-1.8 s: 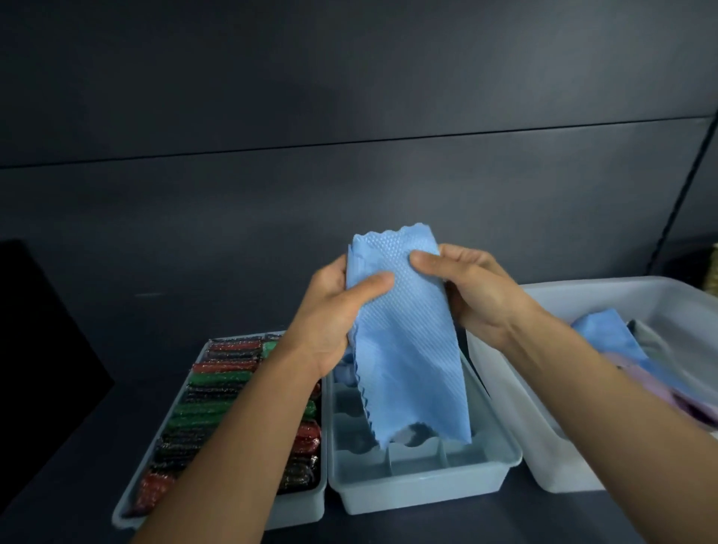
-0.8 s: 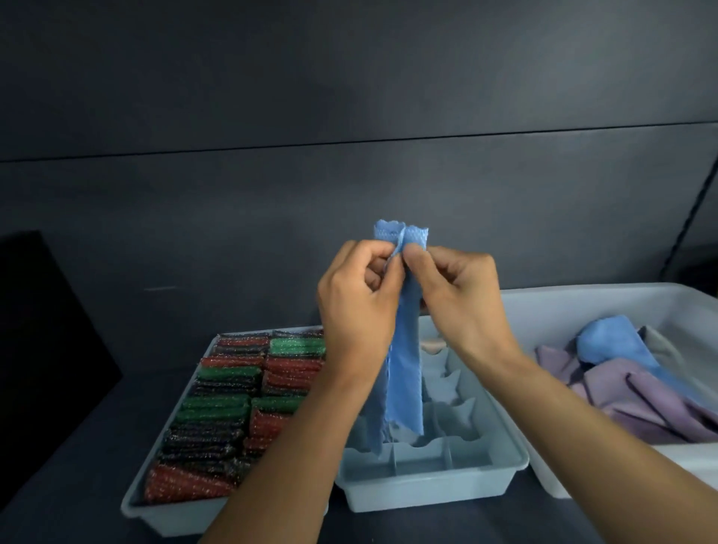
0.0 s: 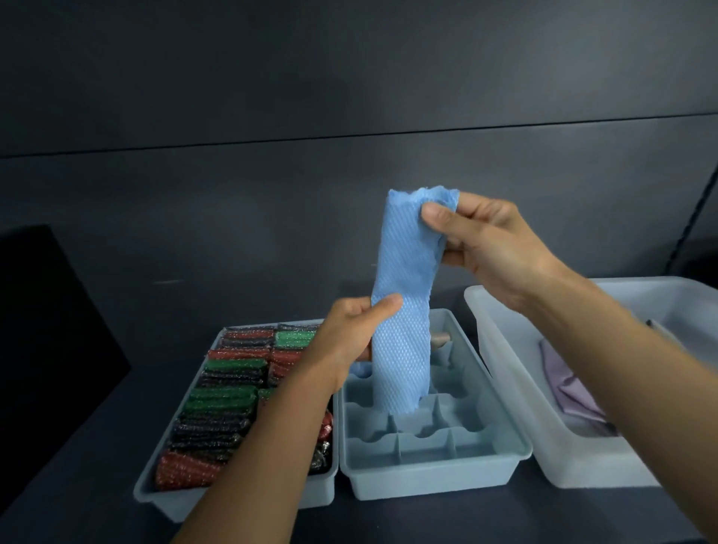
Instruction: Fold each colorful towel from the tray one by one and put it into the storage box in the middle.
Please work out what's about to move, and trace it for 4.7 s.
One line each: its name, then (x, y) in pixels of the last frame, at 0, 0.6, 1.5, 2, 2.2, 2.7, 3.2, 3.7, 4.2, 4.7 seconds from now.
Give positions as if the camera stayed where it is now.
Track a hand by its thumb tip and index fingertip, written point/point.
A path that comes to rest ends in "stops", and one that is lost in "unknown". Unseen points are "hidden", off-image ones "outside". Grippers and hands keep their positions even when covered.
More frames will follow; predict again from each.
blue towel: (406, 297) (392, 337) (409, 323) (412, 338) (415, 329) (428, 326) (433, 333) (436, 344) (451, 346) (453, 355)
left hand: (400, 300)/(405, 317) (375, 299)/(384, 308) (393, 307)/(401, 297) (401, 323)/(410, 325) (401, 315)/(406, 309) (394, 315)/(419, 320) (415, 341)/(428, 332) (426, 350)/(430, 346) (433, 340)/(433, 331) (441, 350)/(438, 342)
right hand: (426, 213)/(410, 212) (436, 353)/(388, 321) (418, 306)/(404, 296) (436, 305)/(411, 300) (412, 313)/(405, 312) (441, 310)/(430, 319) (444, 341)/(440, 330) (442, 335)/(439, 331) (486, 294)/(482, 300) (552, 339)/(564, 333)

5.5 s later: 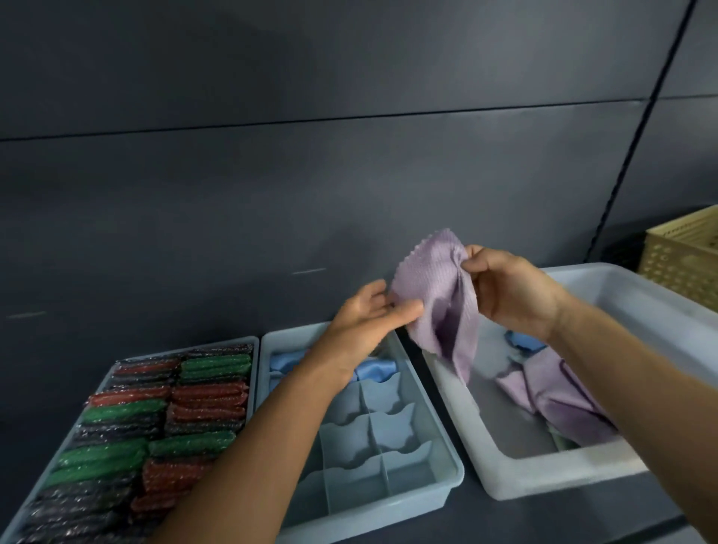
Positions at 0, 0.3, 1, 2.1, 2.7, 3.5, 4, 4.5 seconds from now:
light purple towel: (440, 297) (376, 282) (275, 372) (291, 345) (283, 351) (278, 371) (291, 369) (283, 393)
left hand: (420, 306)/(400, 287) (359, 258)/(362, 252) (250, 269)/(248, 271) (303, 333)/(323, 335) (296, 321)/(313, 347) (270, 324)/(293, 325) (255, 304)/(320, 332) (279, 343)/(287, 347)
right hand: (458, 272)/(459, 266) (416, 236)/(391, 242) (329, 245)/(327, 271) (312, 223)/(300, 230) (295, 250)/(290, 264) (375, 365)/(278, 334) (302, 324)/(301, 326) (313, 340)/(306, 336)

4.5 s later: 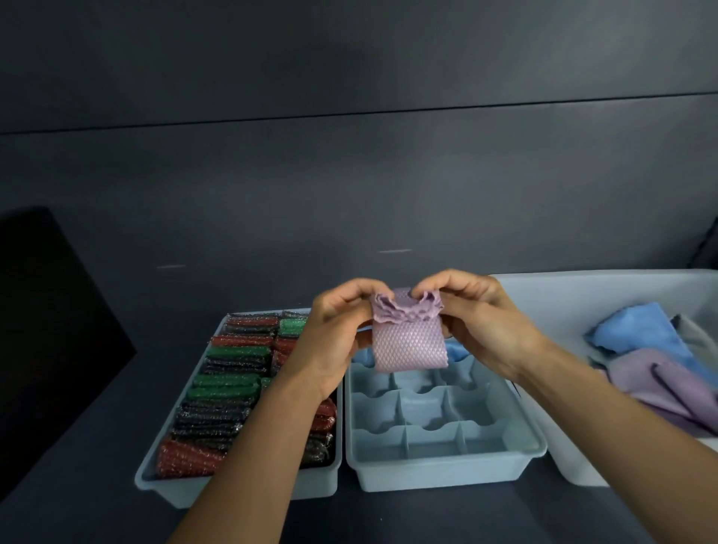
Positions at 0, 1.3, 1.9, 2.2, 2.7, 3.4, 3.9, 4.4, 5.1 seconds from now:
light purple towel: (408, 332) (376, 315) (372, 368) (365, 380) (368, 383) (372, 387) stops
pink towel: hidden (582, 377) (582, 377) (582, 377) (592, 375) (605, 373) (540, 298) (472, 310) (416, 321)
left hand: (383, 303)/(395, 305) (373, 319)/(384, 304) (378, 373)/(380, 344) (363, 362)/(372, 333) (421, 337)/(428, 330) (492, 323)/(495, 315) (538, 330)/(488, 264) (478, 330)/(451, 268) (433, 242)/(428, 236)
right hand: (416, 302)/(415, 295) (389, 319)/(406, 309) (377, 382)/(383, 371) (379, 378)/(372, 371) (448, 332)/(432, 330) (583, 354)/(592, 353) (553, 249)/(530, 251) (487, 263)/(471, 275) (419, 276)/(420, 263)

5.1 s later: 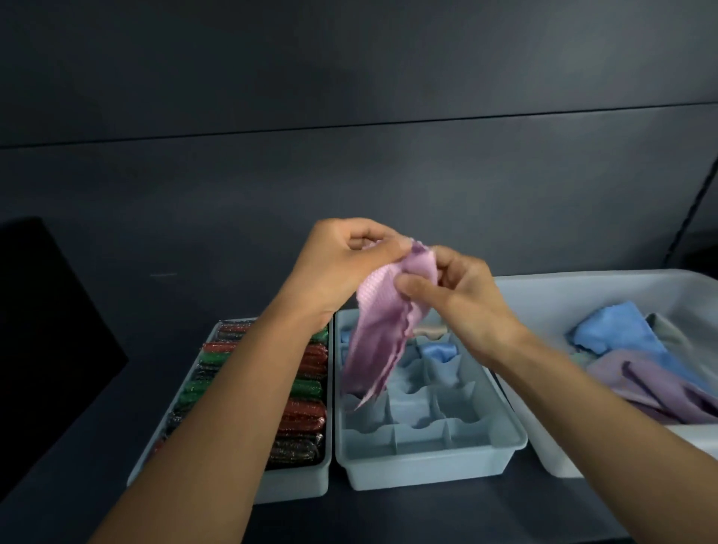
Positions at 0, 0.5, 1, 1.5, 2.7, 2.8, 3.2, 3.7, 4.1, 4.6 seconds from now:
pink towel: (387, 320) (369, 327) (387, 324) (403, 332) (371, 344) (370, 344) (370, 355) (385, 330) (380, 344) (377, 335)
left hand: (408, 247)/(403, 242) (387, 244)/(384, 240) (356, 235)/(352, 240) (394, 242)/(401, 244) (358, 299)/(384, 307) (347, 291)/(382, 311) (378, 316)/(389, 315) (392, 310)/(395, 306) (365, 313)/(388, 309) (379, 324)/(383, 316)
right hand: (396, 280)/(398, 267) (398, 271)/(409, 252) (432, 251)/(444, 261) (408, 252)/(399, 251) (392, 333)/(377, 321) (399, 347)/(377, 335) (403, 343)/(363, 312) (404, 307)/(392, 307) (411, 320)/(398, 328) (392, 319)/(385, 316)

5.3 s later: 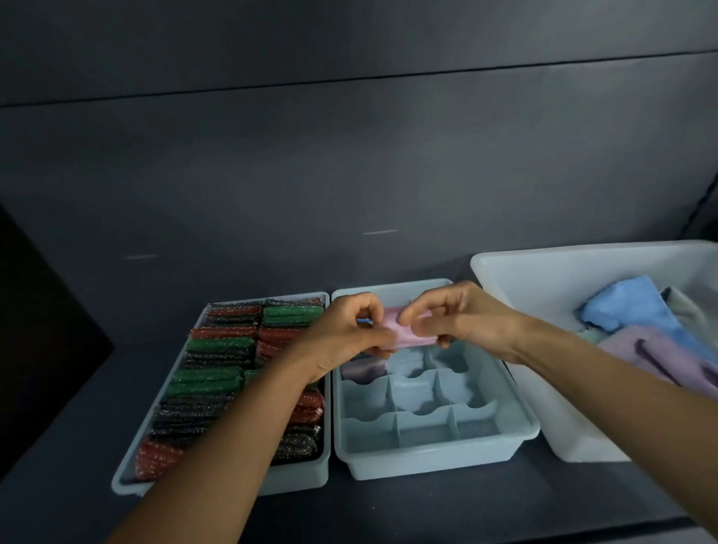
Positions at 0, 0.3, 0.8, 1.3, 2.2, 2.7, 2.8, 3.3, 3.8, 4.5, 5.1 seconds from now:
pink towel: (406, 329) (406, 350) (401, 366) (416, 365) stops
light purple towel: (634, 350) (634, 350) (634, 350) (634, 350) (575, 281) (499, 283) (477, 290) (414, 281) (415, 252) (445, 236) (408, 311)
left hand: (394, 341)/(380, 329) (397, 359)/(401, 334) (366, 359)/(373, 362) (462, 338)/(459, 319) (582, 333)/(529, 256) (401, 265)/(405, 259) (379, 241)/(381, 233) (398, 162)/(412, 192) (404, 185)/(409, 189) (452, 310)/(441, 297) (373, 270)/(399, 283)
right hand: (415, 331)/(404, 324) (414, 353)/(414, 346) (407, 361)/(402, 351) (486, 313)/(476, 307) (560, 234)/(580, 247) (489, 233)/(485, 243) (473, 263)/(471, 271) (412, 227)/(400, 224) (417, 179)/(418, 176) (441, 136)/(438, 131) (418, 322)/(409, 302)

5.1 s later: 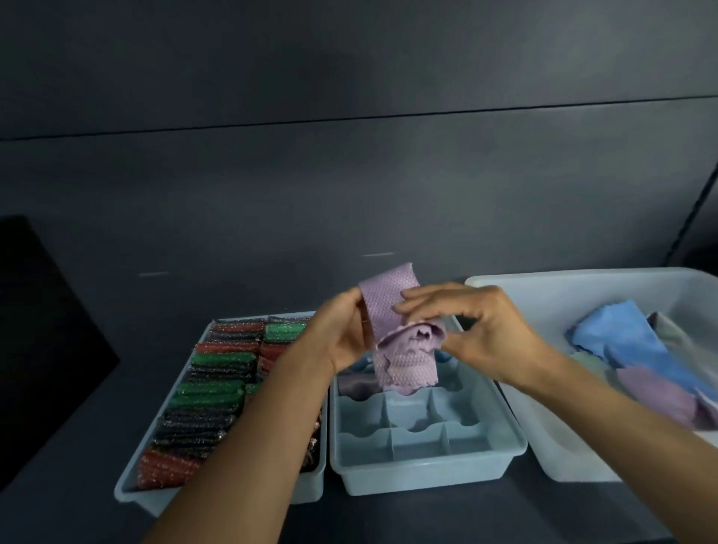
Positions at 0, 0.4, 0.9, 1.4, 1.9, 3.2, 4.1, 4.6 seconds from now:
light purple towel: (401, 329) (387, 331) (403, 304) (412, 313) (416, 337) (428, 340) (457, 377) (457, 377)
pale green towel: (595, 368) (595, 368) (595, 368) (595, 368) (595, 368) (595, 368) (595, 368) (623, 376)
left hand: (370, 291)/(395, 303) (387, 287)/(390, 292) (372, 272)/(407, 300) (401, 302)/(408, 287) (403, 301)/(419, 324) (428, 349)/(432, 339) (445, 372)/(443, 366) (455, 362)/(456, 354)
right hand: (410, 338)/(402, 320) (453, 325)/(404, 285) (414, 303)/(402, 296) (419, 302)/(407, 286) (447, 314)/(421, 324) (438, 344)/(426, 315) (575, 359)/(591, 349) (575, 342)/(594, 346)

